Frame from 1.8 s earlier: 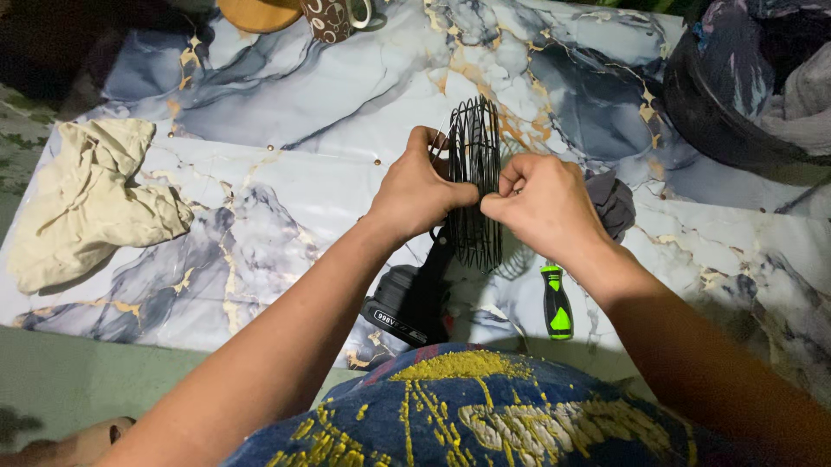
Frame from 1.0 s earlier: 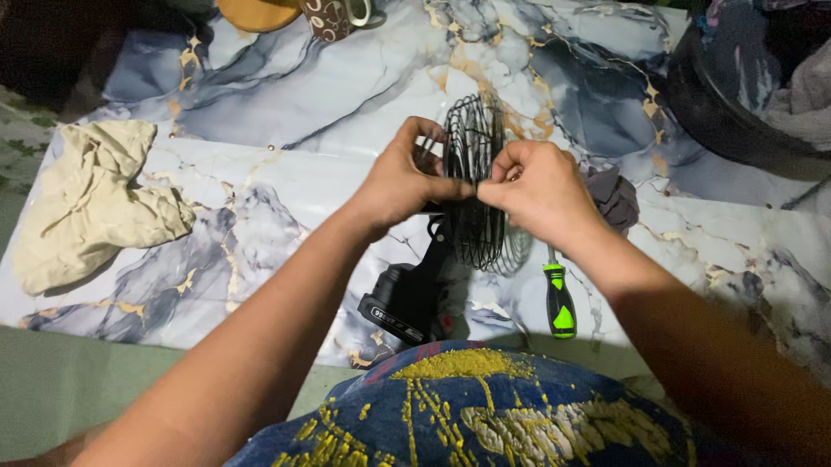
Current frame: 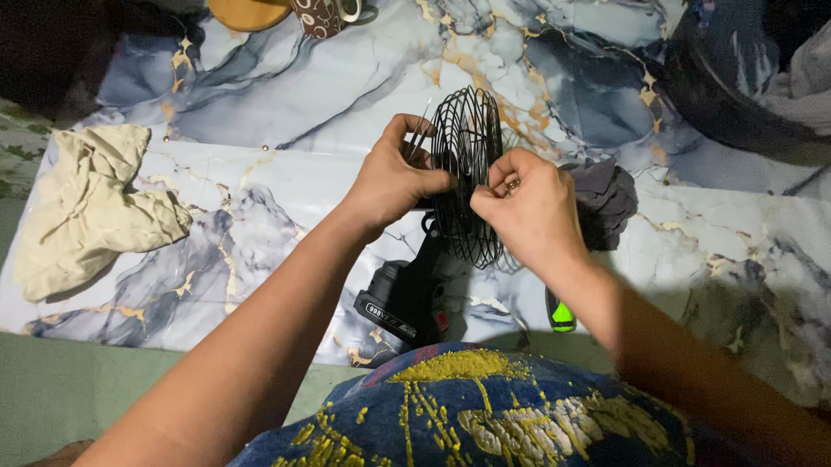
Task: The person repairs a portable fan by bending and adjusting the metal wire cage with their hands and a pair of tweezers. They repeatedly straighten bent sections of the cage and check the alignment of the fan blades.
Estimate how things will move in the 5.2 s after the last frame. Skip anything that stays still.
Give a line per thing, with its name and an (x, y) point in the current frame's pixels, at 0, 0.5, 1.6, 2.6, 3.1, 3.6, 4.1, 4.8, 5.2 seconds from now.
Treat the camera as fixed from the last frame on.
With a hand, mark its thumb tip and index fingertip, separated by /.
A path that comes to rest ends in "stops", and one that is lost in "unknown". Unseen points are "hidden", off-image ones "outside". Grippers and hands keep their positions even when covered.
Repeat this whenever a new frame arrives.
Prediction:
metal tweezers: (418, 135) (414, 137) (427, 150) (413, 149) stops
left hand: (450, 184)/(432, 136) (449, 183)/(432, 135) (462, 198)/(439, 151) (450, 186)/(431, 145) (454, 182)/(428, 146) (450, 184)/(425, 145) (451, 178)/(423, 146) (449, 188)/(419, 145) (455, 185)/(423, 147)

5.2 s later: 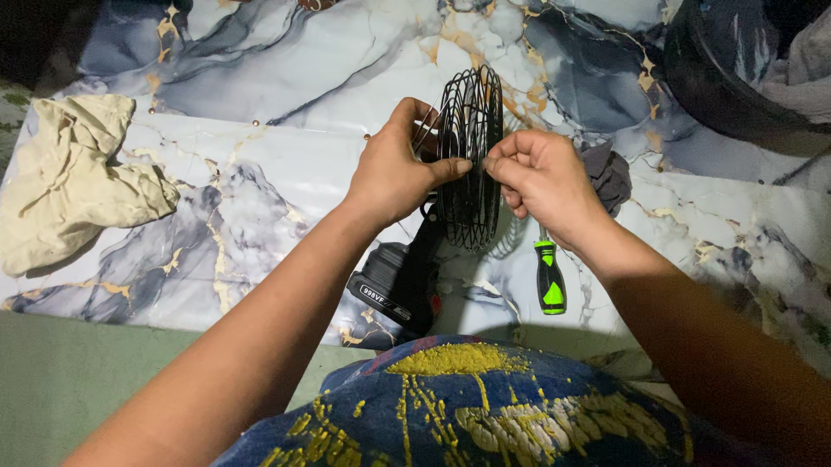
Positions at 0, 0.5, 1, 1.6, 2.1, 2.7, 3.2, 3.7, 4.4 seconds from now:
metal tweezers: (426, 130) (428, 124) (435, 120) (444, 116) (441, 119) (441, 118) (444, 117) (449, 115) (451, 111)
left hand: (465, 168)/(432, 126) (465, 152)/(430, 126) (477, 149)/(440, 123) (489, 151)/(446, 112) (490, 151)/(442, 118) (492, 153)/(445, 121) (492, 153)/(446, 118) (498, 151)/(452, 115) (501, 152)/(452, 115)
right hand: (489, 162)/(491, 167) (487, 166)/(489, 169) (501, 165)/(504, 169) (509, 163)/(510, 166) (548, 144)/(528, 135) (517, 133)/(519, 122) (522, 126)/(514, 107) (523, 122)/(521, 102) (519, 119)/(512, 104)

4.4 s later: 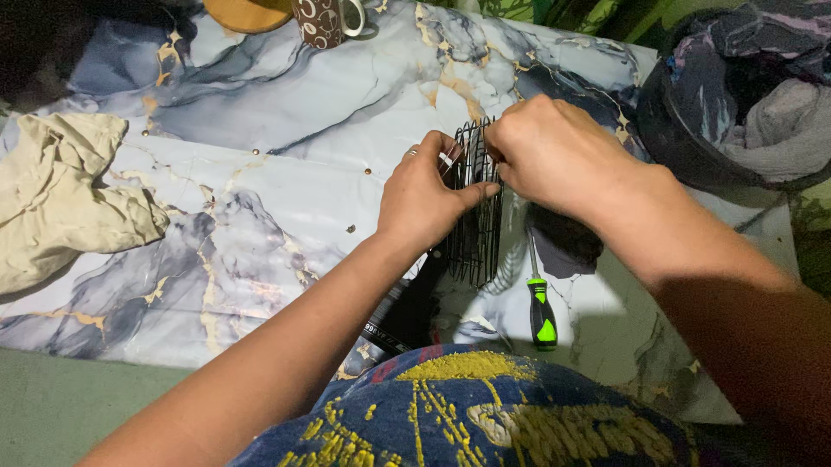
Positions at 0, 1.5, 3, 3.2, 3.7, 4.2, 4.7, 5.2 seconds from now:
metal tweezers: (449, 156) (436, 152) (439, 163) (429, 152) (434, 152) (437, 150) (435, 150) (442, 163)
left hand: (493, 193)/(449, 159) (441, 159)/(442, 143) (425, 165)/(443, 148) (419, 154)/(431, 141) (424, 151)/(439, 138) (427, 156)/(439, 144) (434, 161)/(438, 143) (443, 169)/(447, 152)
right hand: (510, 166)/(503, 153) (500, 165)/(502, 156) (498, 164)/(498, 154) (497, 164)/(497, 153) (496, 163)/(497, 152) (497, 163)/(498, 154) (486, 158)/(488, 150) (484, 147)/(486, 135)

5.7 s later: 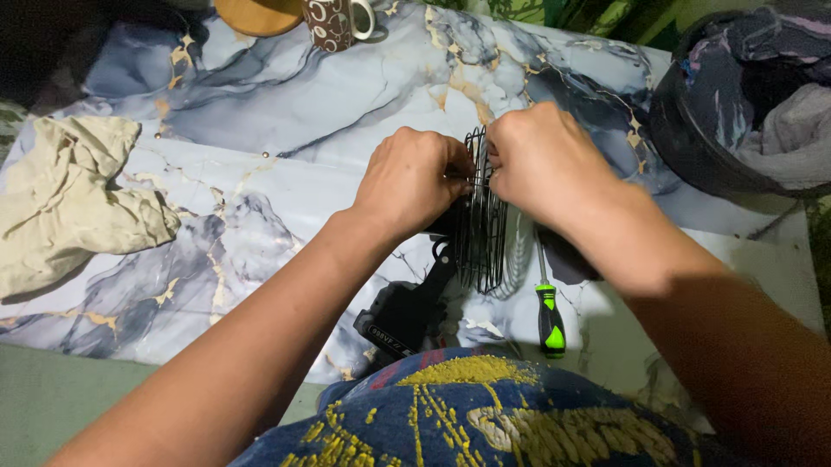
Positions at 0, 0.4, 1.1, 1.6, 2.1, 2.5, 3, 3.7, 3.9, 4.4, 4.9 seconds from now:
metal tweezers: (457, 178) (455, 178) (451, 177) (452, 177) (448, 176) (440, 173) (415, 135) (449, 150) (450, 151) (453, 156) (453, 159)
left hand: (461, 187)/(467, 172) (460, 189)/(466, 174) (460, 190)/(464, 172) (460, 187)/(466, 172) (456, 186)/(464, 170) (453, 186)/(459, 168) (418, 169)/(422, 153) (473, 184)/(457, 165) stops

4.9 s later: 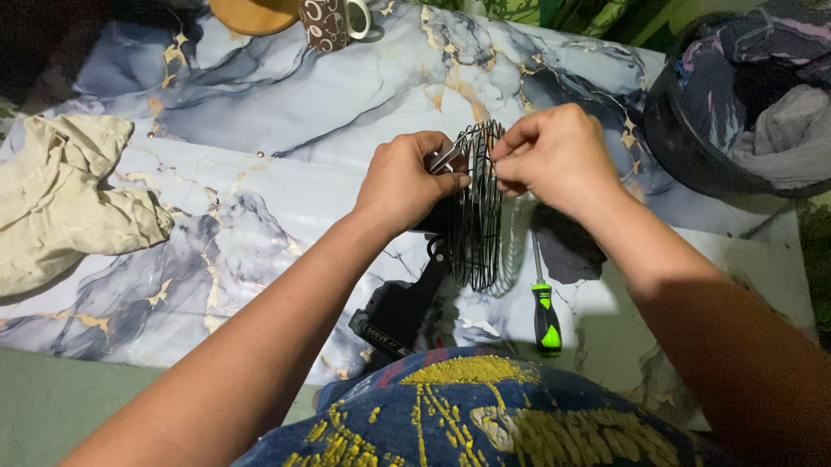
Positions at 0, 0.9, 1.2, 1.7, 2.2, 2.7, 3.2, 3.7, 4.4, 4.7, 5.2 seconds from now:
metal tweezers: (445, 157) (442, 153) (454, 151) (457, 150) (453, 145) (452, 155) (453, 145) (449, 143) (460, 157) (459, 160) (461, 165)
left hand: (463, 185)/(451, 164) (469, 178)/(460, 162) (477, 175)/(470, 146) (481, 180)/(471, 151) (448, 145)/(464, 144) (435, 158)/(443, 147) (438, 133)/(446, 136) (423, 130)/(433, 137) (453, 157)/(459, 154) (450, 159)/(459, 150) (451, 168)/(460, 157)
right hand: (505, 165)/(501, 158) (498, 170)/(501, 159) (498, 168)/(503, 158) (504, 171)/(504, 160) (503, 167)/(504, 162) (504, 167)/(504, 162) (503, 167)/(504, 159) (503, 166)/(505, 161) (503, 167)/(500, 159) (500, 169)/(497, 161) (536, 150)/(529, 140)

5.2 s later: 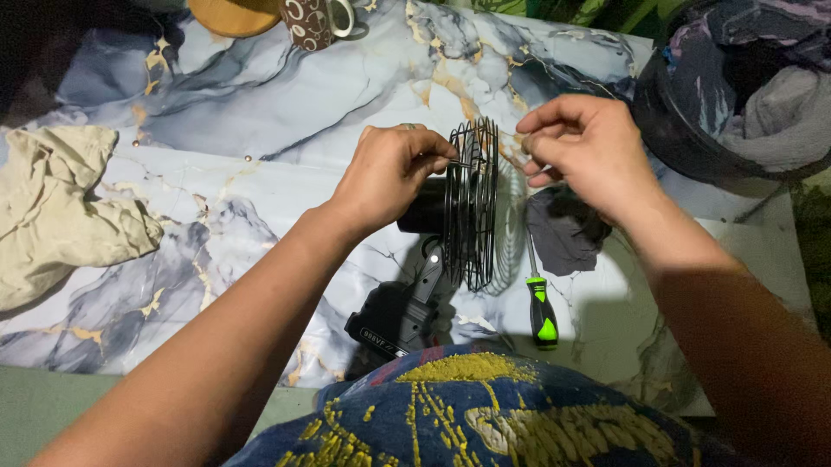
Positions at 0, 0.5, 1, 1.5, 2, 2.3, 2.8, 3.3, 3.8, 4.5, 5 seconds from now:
black portable fan with wire cage: (452, 233) (452, 231) (450, 233) (449, 234) (439, 237) (416, 229) (366, 224) (377, 229) (400, 230) stops
metal tweezers: (453, 162) (455, 161) (456, 163) (454, 166) (452, 167) (415, 157) (355, 152) (368, 154) (393, 162) (382, 156) (381, 162)
left hand: (443, 165)/(452, 154) (445, 163)/(451, 152) (445, 167)/(450, 155) (442, 167)/(449, 156) (438, 167)/(444, 157) (400, 159)/(406, 150) (339, 156)/(344, 145) (354, 154)/(359, 142) (379, 163)/(382, 152) (366, 159)/(369, 149) (368, 163)/(371, 153)
right hand: (528, 143)/(522, 133) (504, 181)/(494, 164) (566, 218)/(561, 208) (531, 277)/(534, 265) (487, 263)/(470, 263) (473, 242)/(451, 244) (428, 235)/(407, 239) (386, 299)/(402, 302) (325, 261)/(318, 246) (331, 254)/(319, 234) (326, 251)/(317, 235)

